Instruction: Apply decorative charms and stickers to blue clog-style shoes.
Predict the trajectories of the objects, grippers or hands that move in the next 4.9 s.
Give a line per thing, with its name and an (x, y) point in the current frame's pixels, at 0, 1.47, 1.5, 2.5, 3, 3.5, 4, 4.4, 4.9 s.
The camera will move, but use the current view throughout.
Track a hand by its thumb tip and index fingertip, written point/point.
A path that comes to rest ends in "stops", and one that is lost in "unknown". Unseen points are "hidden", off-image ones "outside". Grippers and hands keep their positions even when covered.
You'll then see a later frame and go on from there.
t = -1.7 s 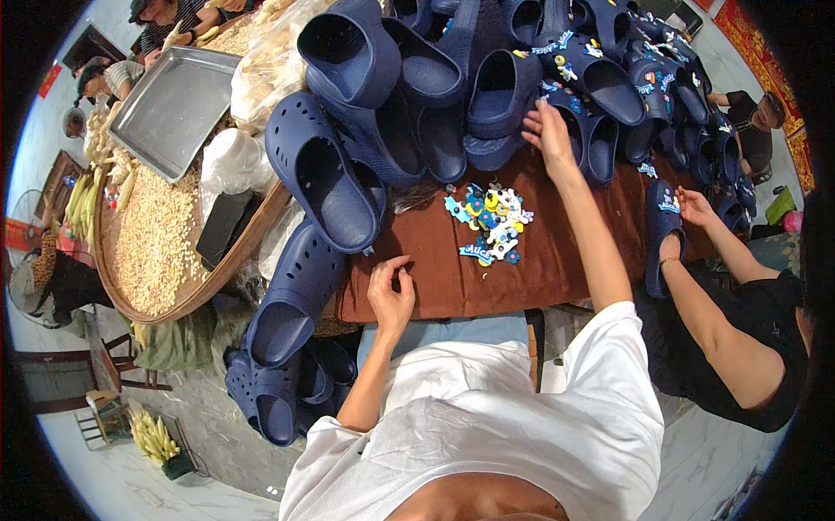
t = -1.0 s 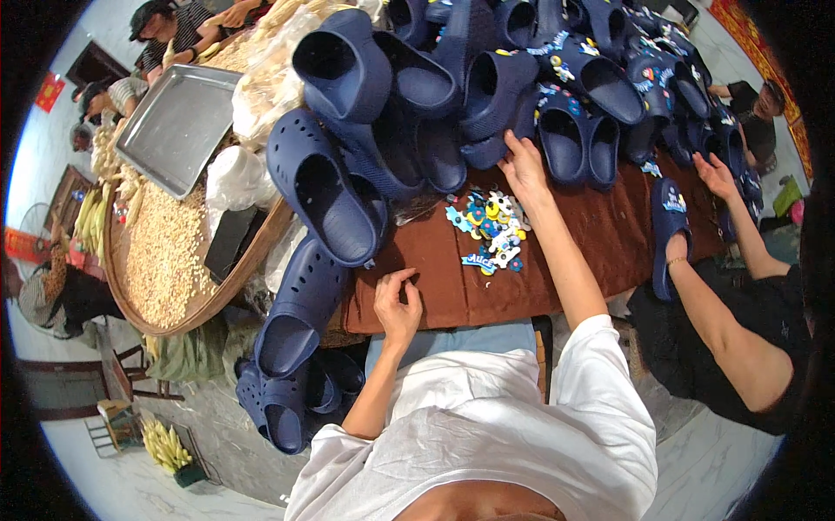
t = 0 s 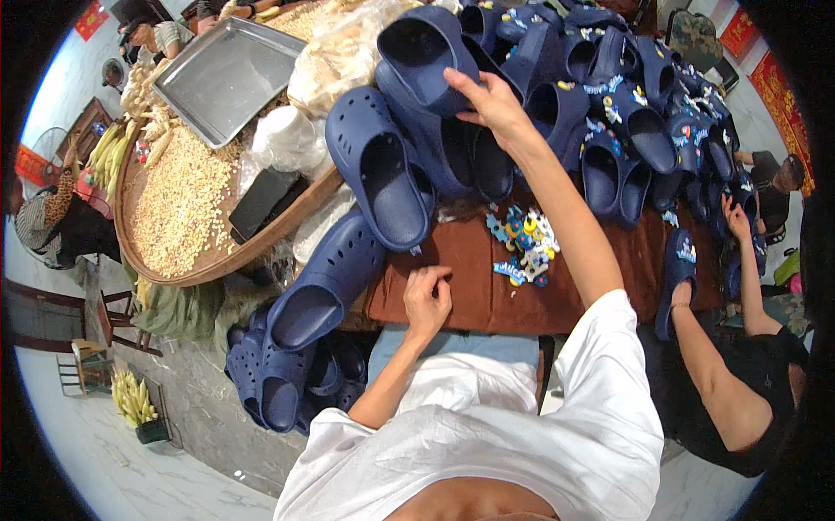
navy clog with yellow button: (428, 59) (460, 296) (462, 295) (462, 285) (461, 286) (463, 287) (464, 286) (462, 288) (454, 286)
blue Alice name charm: (509, 271) (509, 271) (509, 271) (513, 269) (484, 296) (489, 294) (493, 293) (489, 292) (482, 287)
left hand: (440, 280)/(446, 272) (429, 324)/(432, 314) (434, 328)/(436, 318) (476, 288)/(474, 280) (464, 295)/(464, 284) (483, 303)/(465, 282) (490, 306)/(476, 288) (485, 303)/(470, 286) (464, 292)/(458, 281)
right hand: (448, 74)/(459, 78) (476, 383)/(478, 352) (473, 382)/(474, 350) (513, 273)/(518, 262) (494, 300)/(490, 284) (494, 300)/(498, 281) (496, 292)/(496, 283) (494, 295)/(495, 281) (545, 290)/(544, 281)

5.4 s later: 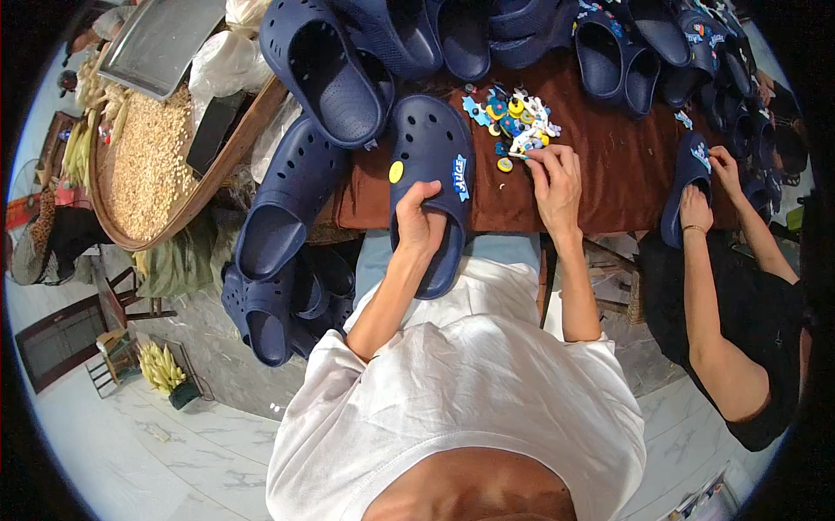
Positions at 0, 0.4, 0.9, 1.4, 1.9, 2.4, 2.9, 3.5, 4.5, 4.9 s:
navy clog with yellow button: (431, 182) (430, 181) (434, 193) (440, 202) (432, 206) (431, 206) (430, 199) (427, 195) (425, 196) (420, 203)
blue Alice name charm: (459, 177) (464, 198) (467, 211) (474, 219) (468, 228) (470, 224) (460, 216) (453, 211) (469, 208) (463, 217)
white bunny charm: (524, 145) (481, 138) (468, 144) (467, 146) (476, 157) (472, 153) (459, 152) (448, 145) (469, 159) (477, 165)
blue flower charm: hidden hidden hidden hidden hidden hidden (534, 168) (532, 170) (457, 131) (464, 141)
left hand: (433, 184)/(435, 159) (437, 203)/(442, 173) (435, 208)/(446, 174) (451, 220)/(454, 185) (444, 228)/(446, 206) (450, 241)/(450, 240) (420, 213)/(430, 182) (405, 200)/(418, 174) (442, 201)/(447, 180) (447, 214)/(447, 195)
right hand: (532, 162)/(534, 155) (494, 135)/(489, 132) (478, 137)/(478, 131) (475, 147)/(482, 132) (479, 156)/(476, 124) (475, 149)/(473, 118) (470, 167)/(489, 136) (531, 184)/(541, 170) (466, 146)/(469, 131) (472, 152)/(478, 140)

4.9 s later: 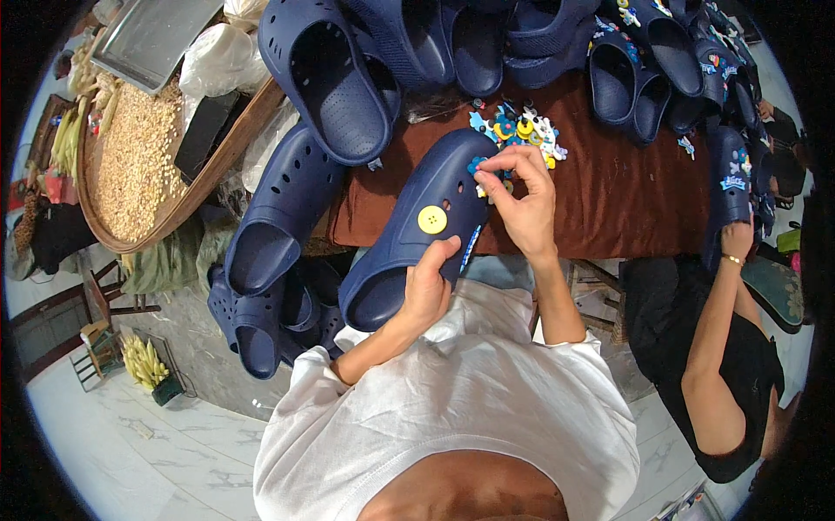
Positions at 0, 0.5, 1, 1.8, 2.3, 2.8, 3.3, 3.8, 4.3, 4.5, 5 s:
navy clog with yellow button: (423, 225) (413, 231) (417, 233) (415, 242) (423, 237) (432, 231) (433, 227) (430, 223) stops
blue Alice name charm: (470, 247) (460, 255) (462, 257) (448, 277) (461, 269) (463, 262) (458, 256) (451, 248) stops
white bunny charm: (484, 189) (484, 206) (487, 207) (483, 222) (487, 209) (487, 205) (475, 191) (457, 177) stops
blue flower charm: (476, 167) (482, 182) (483, 188) (474, 207) (476, 194) (477, 187) (460, 180) (441, 169) stops
left hand: (450, 239)/(450, 218) (438, 257)/(439, 240) (441, 266)/(443, 263) (413, 278)/(437, 223) (424, 264)/(442, 218) (423, 221)/(436, 214) (407, 220)/(424, 213) (385, 215)/(407, 204) (384, 215)/(407, 203) (386, 217)/(410, 201) (391, 218)/(414, 202)
right hand: (481, 176)/(488, 164) (480, 191)/(486, 164) (476, 192)/(483, 143) (476, 211)/(483, 161) (478, 193)/(488, 153) (488, 180)/(501, 156) (502, 212)/(515, 185) (509, 204)/(516, 188) (517, 201)/(524, 186) (511, 188)/(519, 170) (508, 184)/(515, 171)

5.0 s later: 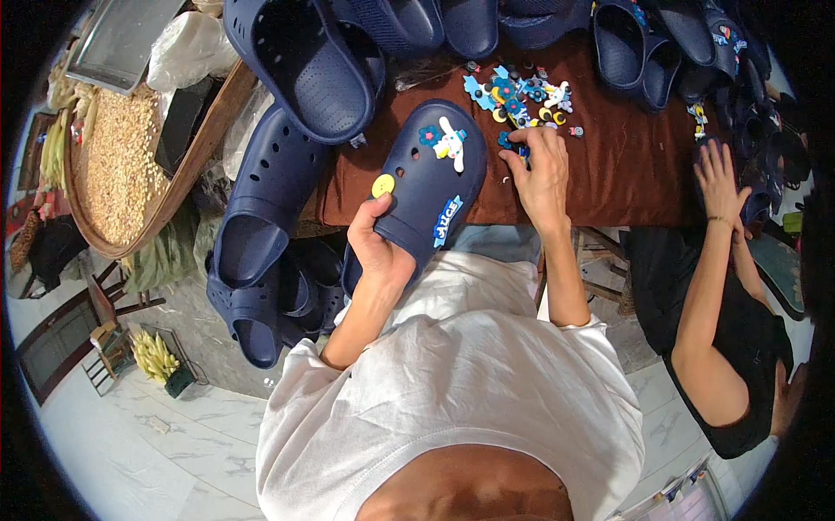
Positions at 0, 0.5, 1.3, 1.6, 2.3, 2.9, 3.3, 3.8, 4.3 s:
navy clog with yellow button: (420, 195) (418, 196) (395, 213) (391, 214) (395, 214) (397, 214) (405, 221) (401, 214) (415, 217)
blue Alice name charm: (446, 220) (449, 223) hidden hidden hidden hidden (458, 240) (447, 247) (451, 250)
white bunny charm: (450, 143) (454, 145) (485, 152) hidden hidden hidden (495, 178) (483, 181) hidden
blue flower charm: (429, 135) (433, 136) (472, 157) (478, 159) (476, 157) (478, 155) (483, 174) (470, 172) hidden
purple round charm: hidden (521, 152) (461, 186) (464, 186) (463, 185) (457, 182) (465, 191) (451, 184) (445, 177)
left hand: (381, 196)/(405, 176) (392, 202)/(409, 175) (442, 241)/(439, 219) (444, 238)/(443, 223) (440, 246)/(439, 225) (439, 242)/(440, 220) (436, 253)/(440, 235) (417, 248)/(425, 209) (408, 234)/(423, 198)
right hand: (508, 152)/(515, 137) (521, 156)/(522, 149) (478, 181)/(472, 171) (477, 181)/(471, 170) (473, 182)/(470, 165) (468, 180)/(463, 169) (468, 192)/(483, 157) (453, 193)/(467, 168) (446, 188)/(445, 171)

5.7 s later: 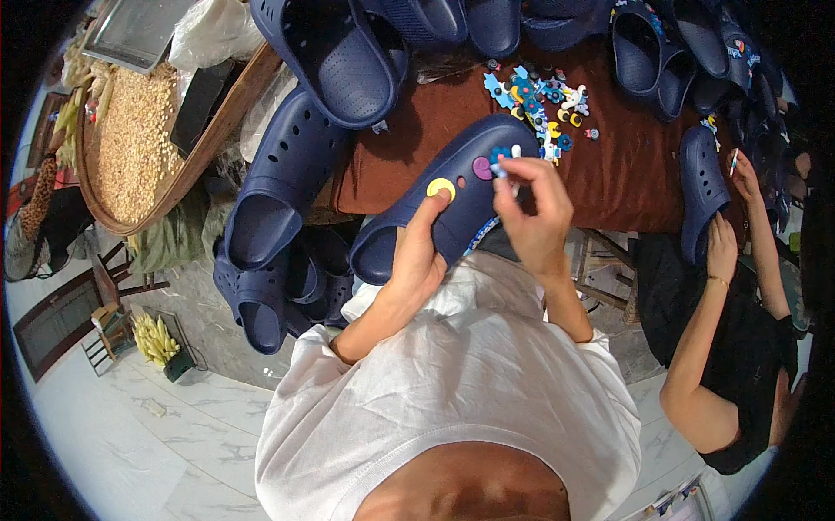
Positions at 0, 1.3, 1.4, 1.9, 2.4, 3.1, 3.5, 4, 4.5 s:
navy clog with yellow button: (444, 202) (436, 200) (432, 194) (461, 163) (525, 90) (582, 93) (606, 93) (601, 9) outside
navy clog: (492, 26) (492, 26) (492, 26) (492, 26) (492, 26) (492, 26) outside outside (454, 181)
blue Alice name charm: (481, 236) (474, 239) (470, 235) (483, 201) (571, 130) (630, 89) (651, 92) outside hidden
white bunny charm: hidden hidden hidden (503, 122) (576, 24) (603, 4) (629, 7) outside hidden
blue flower charm: (500, 155) hidden hidden (482, 108) (544, 9) outside outside outside hidden
purple round charm: (483, 168) (485, 158) (481, 151) (463, 122) (525, 29) (572, 14) (599, 14) outside hidden
small pale blue charm: hidden (462, 179) (458, 168) (439, 137) (499, 49) (561, 33) (588, 32) outside hidden
left hand: (445, 193)/(454, 182) (442, 197)/(451, 185) (432, 187)/(445, 176) (418, 157)/(442, 141) (474, 88)/(506, 71) outside outside (389, 66)/(399, 69) (405, 216)/(419, 216)
right hand: (504, 179)/(509, 165) (468, 189)/(465, 170) (459, 178)/(459, 157) (503, 214)/(522, 196) (476, 214)/(510, 175) (592, 193)/(604, 165) (610, 192)/(620, 165) (631, 102)/(645, 78) outside

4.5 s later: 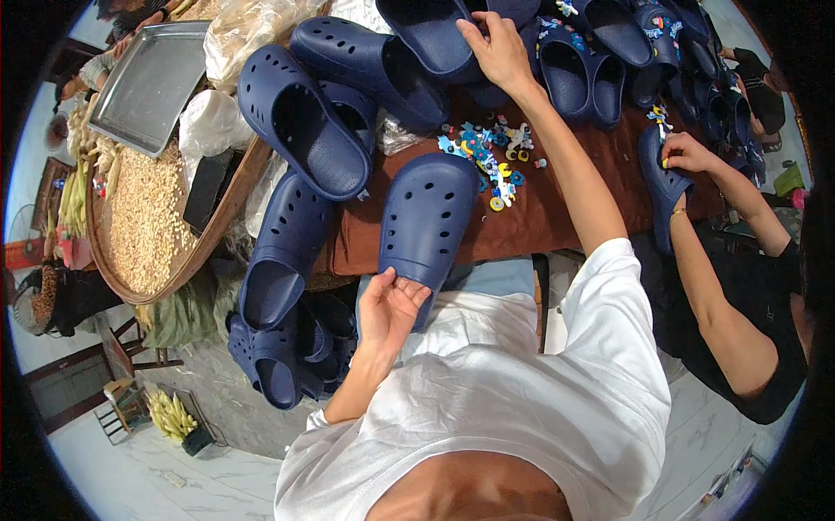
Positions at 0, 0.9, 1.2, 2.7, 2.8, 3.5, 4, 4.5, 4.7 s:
navy clog with yellow button: (437, 20) (457, 63) (457, 63) hidden hidden hidden hidden hidden hidden
navy clog: (423, 234) (406, 233) (401, 233) (409, 227) stops
yellow round charm: (497, 203) (493, 202) (477, 208) (451, 235) (450, 233) (450, 232) (451, 230) (448, 226) (446, 223)
left hand: (388, 270)/(399, 269) (417, 235)/(423, 230) (415, 223)/(421, 219) (431, 241)/(428, 228) (431, 240)/(430, 230) (428, 240)/(431, 231) (436, 247)/(437, 237) (429, 236)/(427, 228) (416, 229)/(416, 217)
right hand: (462, 29)/(475, 16) (495, 212)/(498, 200) (482, 217)/(484, 206) (460, 237)/(453, 223) (459, 237)/(453, 224) (453, 233)/(455, 229) (451, 241)/(453, 227) (457, 232)/(456, 217) (496, 206)/(499, 195)

